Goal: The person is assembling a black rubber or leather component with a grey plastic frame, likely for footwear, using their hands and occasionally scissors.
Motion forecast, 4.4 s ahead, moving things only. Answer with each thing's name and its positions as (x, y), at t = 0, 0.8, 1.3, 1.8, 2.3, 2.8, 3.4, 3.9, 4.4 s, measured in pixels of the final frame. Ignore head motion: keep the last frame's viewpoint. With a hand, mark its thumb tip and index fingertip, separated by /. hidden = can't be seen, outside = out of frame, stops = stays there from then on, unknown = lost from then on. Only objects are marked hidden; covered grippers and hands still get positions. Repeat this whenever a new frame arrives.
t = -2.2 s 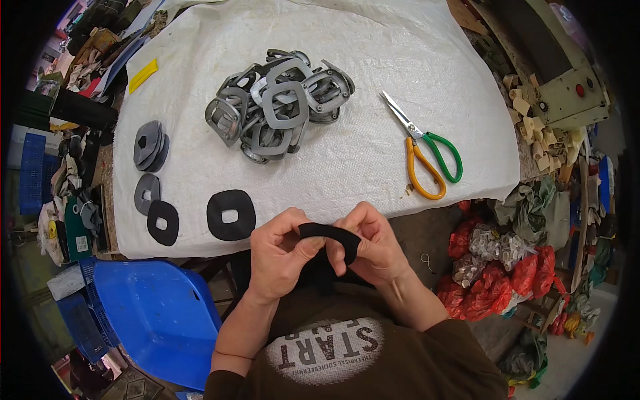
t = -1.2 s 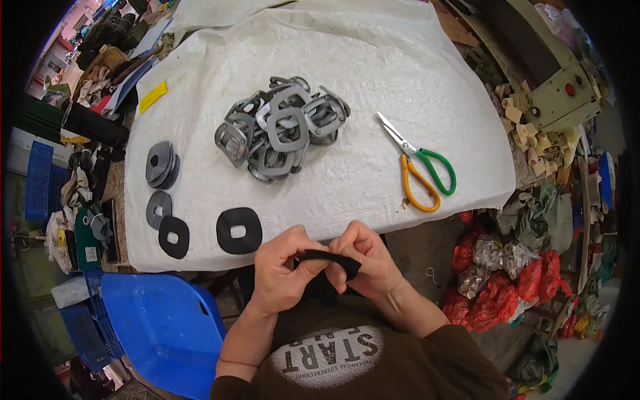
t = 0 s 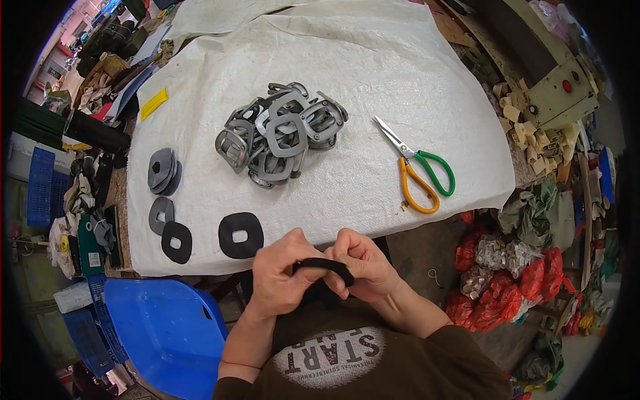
black fabric-covered buckle frame: (324, 267) (318, 253) (317, 259) (323, 262) (328, 231) (322, 245) (324, 253) (331, 271) (322, 254)
left hand: (328, 269)/(321, 260) (324, 259)/(313, 249) (325, 260)/(318, 251) (330, 263)/(323, 256) (316, 243)/(306, 212) (313, 245)/(317, 240) (314, 252)/(319, 248) (326, 269)/(327, 263) (315, 256)/(321, 253)
right hand: (351, 260)/(345, 263) (352, 249)/(345, 249) (344, 248)/(342, 255) (343, 248)/(330, 242) (343, 240)/(344, 244) (350, 238)/(344, 240) (355, 243)/(353, 249) (357, 271)/(342, 264) (354, 255)/(347, 255)

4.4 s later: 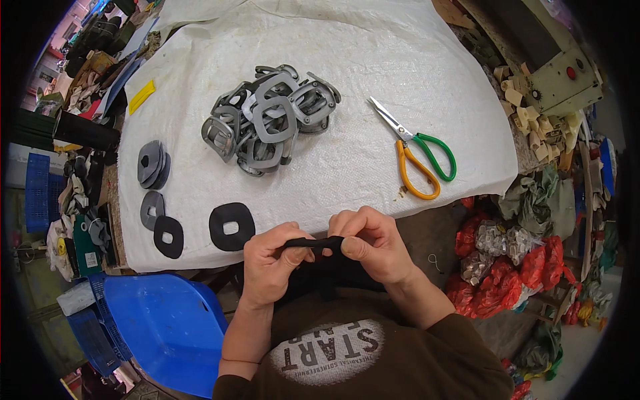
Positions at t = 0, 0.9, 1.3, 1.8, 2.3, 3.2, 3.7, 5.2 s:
black fabric-covered buckle frame: (315, 246) (328, 249) (319, 247) (313, 245) (318, 246) (316, 266) (318, 275) (316, 259)
left hand: (307, 249)/(314, 244) (312, 254)/(311, 242) (303, 256)/(312, 245) (299, 257)/(308, 244) (302, 261)/(313, 248) (310, 268)/(313, 261) (318, 273)/(320, 269) (323, 263)/(318, 252)
right hand: (349, 247)/(342, 247) (347, 250)/(340, 237) (342, 256)/(346, 247) (338, 248)/(340, 245) (339, 256)/(343, 254) (343, 260)/(339, 263) (342, 272)/(334, 267) (341, 251)/(340, 252)

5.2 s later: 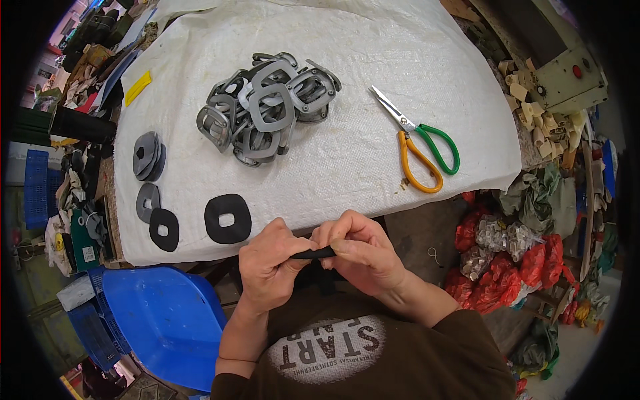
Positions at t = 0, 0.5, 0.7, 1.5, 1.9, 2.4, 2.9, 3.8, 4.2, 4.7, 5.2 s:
black fabric-covered buckle frame: (314, 254) (319, 256) (307, 248) (318, 241) (320, 242) (329, 230) (329, 227) (335, 230) (334, 224) (332, 227) (320, 245)
left hand: (320, 258)/(316, 246) (322, 257)/(316, 249) (314, 251)/(310, 242) (324, 245)/(318, 235) (319, 243)/(315, 235) (317, 245)/(302, 212) (315, 238)/(313, 223) (320, 235)/(324, 224) (319, 232)/(316, 213) (322, 234)/(323, 216) (300, 233)/(327, 219)
right hand: (340, 246)/(339, 247) (340, 242)/(323, 212) (335, 260)/(319, 231) (328, 243)/(329, 232) (329, 243)/(333, 238) (343, 226)/(344, 227) (338, 227)/(339, 226) (352, 221)/(347, 222) (357, 207)/(346, 209) (349, 211)/(341, 215) (328, 253)/(318, 249)

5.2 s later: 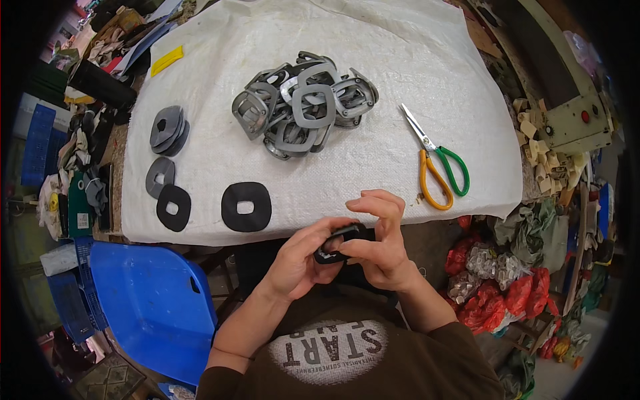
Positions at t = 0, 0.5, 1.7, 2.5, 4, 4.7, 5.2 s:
black fabric-covered buckle frame: (340, 243) (332, 235) (336, 248) (343, 247) (339, 236) (336, 229) (331, 226)
left hand: (322, 229)/(346, 220) (322, 228)/(329, 207) (334, 227)/(332, 252) (334, 232)/(345, 250) (323, 235)/(340, 244) (321, 229)/(334, 232) (319, 213)/(332, 229)
right hand: (346, 251)/(341, 245) (356, 227)/(341, 223) (349, 236)/(355, 240) (352, 225)/(352, 235) (354, 210)/(350, 226) (358, 213)/(349, 224) (344, 245)/(343, 205)

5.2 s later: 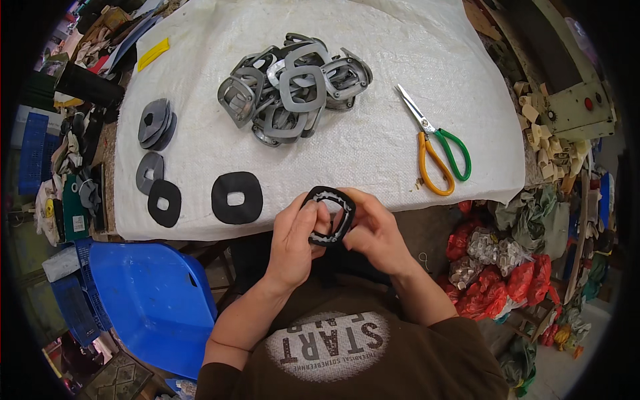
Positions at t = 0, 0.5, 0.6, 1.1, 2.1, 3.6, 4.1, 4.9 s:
black fabric-covered buckle frame: (327, 215) (325, 216) (325, 218) (324, 224) (319, 237) (191, 282) stops
black square piece with hole: (237, 198) (237, 198) (237, 198) (237, 198) (237, 198) (260, 171) (302, 190) (318, 181)
left hand: (312, 202)/(327, 219) (306, 206)/(322, 217) (309, 207)/(325, 217) (305, 206)/(326, 222) (311, 213)/(314, 225) (179, 276)/(173, 274) (277, 203)/(305, 184) (303, 218)/(311, 194)
right hand: (340, 235)/(339, 193) (337, 233)/(335, 190) (339, 231)/(335, 192) (348, 215)/(332, 195) (353, 213)/(337, 209) (288, 185)/(289, 176) (335, 207)/(323, 193) (348, 142)/(346, 118)

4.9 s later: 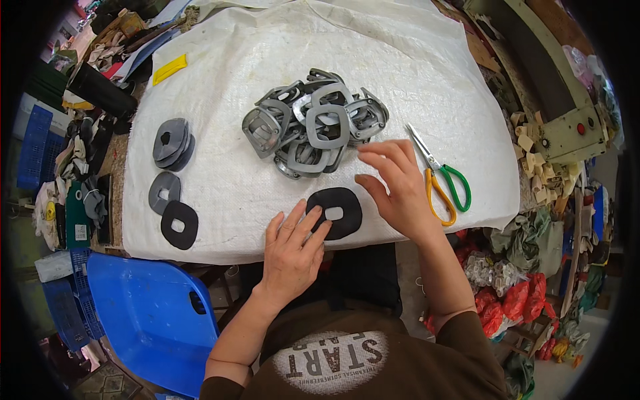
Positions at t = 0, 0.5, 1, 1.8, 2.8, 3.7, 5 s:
black square piece with hole: (179, 225) (179, 225) (219, 226) (266, 211) stops
grey square buckle frame: (328, 126) (329, 127) (357, 157) (379, 207) (337, 214) (331, 213) (331, 212)
left hand: (317, 246)/(326, 224) (234, 243)/(231, 224) (232, 244)/(233, 233) (304, 242)/(313, 230) (302, 240)/(307, 231) stops
right hand: (364, 178)/(364, 157) (340, 130)/(346, 110) (366, 159)/(378, 147) (384, 231)/(388, 208) (344, 239)/(346, 205) (339, 238)/(339, 204) (339, 237)/(338, 201)

